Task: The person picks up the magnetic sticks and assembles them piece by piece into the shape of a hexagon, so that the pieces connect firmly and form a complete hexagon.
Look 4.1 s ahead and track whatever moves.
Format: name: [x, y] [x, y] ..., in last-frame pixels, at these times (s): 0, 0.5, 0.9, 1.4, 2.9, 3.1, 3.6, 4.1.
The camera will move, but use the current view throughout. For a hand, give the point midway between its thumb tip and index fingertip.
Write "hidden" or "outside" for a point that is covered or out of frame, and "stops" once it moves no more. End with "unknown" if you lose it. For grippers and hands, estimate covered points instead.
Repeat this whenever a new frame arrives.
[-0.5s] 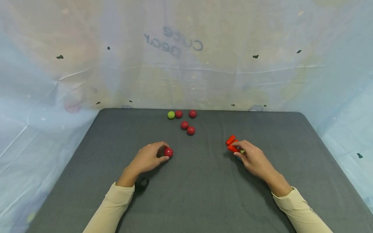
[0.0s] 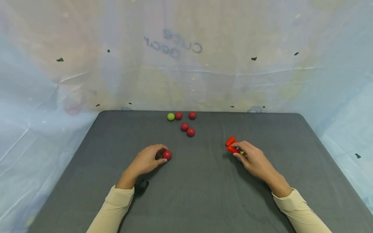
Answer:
red magnetic stick: [233, 150] [217, 150] [196, 148] [189, 149] [181, 156] [183, 154] stops
right hand: [231, 152] [213, 153] [193, 149] [185, 151] [178, 157] stops

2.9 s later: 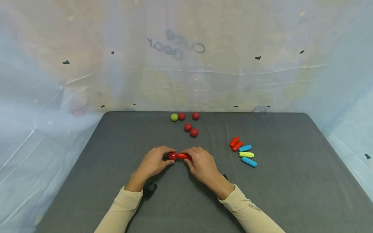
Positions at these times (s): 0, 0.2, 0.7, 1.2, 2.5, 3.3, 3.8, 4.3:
right hand: [181, 157] [183, 156] [185, 157] [184, 158] [184, 159] [190, 148] [191, 132] [190, 133]

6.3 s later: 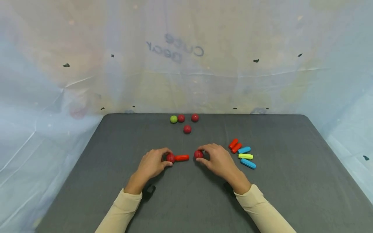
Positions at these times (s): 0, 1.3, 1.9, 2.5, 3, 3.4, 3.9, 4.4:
red magnetic ball: [171, 159] [171, 161] [170, 161] [168, 160] [163, 160] [161, 160] hidden hidden
red magnetic stick: [182, 158] [182, 161] [182, 161] [179, 159] [175, 159] [172, 159] [173, 159] [168, 159]
red magnetic ball: [199, 155] [194, 161] [193, 161] [190, 158] [186, 157] [183, 157] [183, 157] [178, 159]
right hand: [195, 157] [190, 162] [199, 155] [233, 142] [231, 144] [229, 143] [226, 146] [228, 146]

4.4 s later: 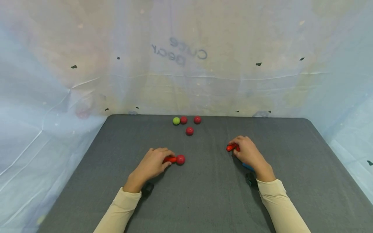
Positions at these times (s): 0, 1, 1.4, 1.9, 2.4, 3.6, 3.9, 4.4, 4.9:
red magnetic stick: [232, 147] [228, 148] [223, 151] [215, 154] [210, 156] [196, 163] [195, 164] stops
left hand: [171, 161] [174, 163] [174, 162] [174, 161] [173, 161] [176, 163] [177, 163] [181, 166] [182, 166]
right hand: [230, 148] [225, 150] [219, 151] [212, 154] [206, 158] [191, 165] [191, 165] [190, 166] [196, 161]

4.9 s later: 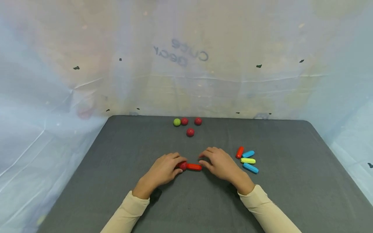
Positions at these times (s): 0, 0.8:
right hand: [197, 162] [194, 137]

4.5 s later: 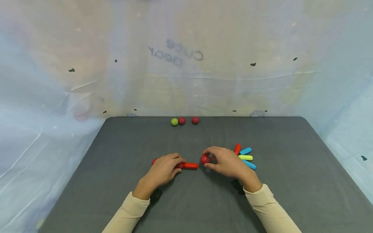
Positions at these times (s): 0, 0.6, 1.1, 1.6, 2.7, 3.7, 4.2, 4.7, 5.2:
red magnetic ball: [156, 162] [156, 162] [156, 162] [155, 162] [152, 166] [144, 167] stops
red magnetic stick: hidden hidden hidden hidden [160, 165] [154, 167] stops
red magnetic stick: [191, 166] [191, 166] [191, 165] [191, 165] [189, 166] [183, 167] stops
red magnetic ball: [205, 159] [204, 162] [204, 165] [201, 165] [197, 166] [191, 167] stops
right hand: [202, 162] [201, 165] [200, 166] [199, 167] [194, 168] [211, 155] [235, 148] [233, 150] [231, 151]

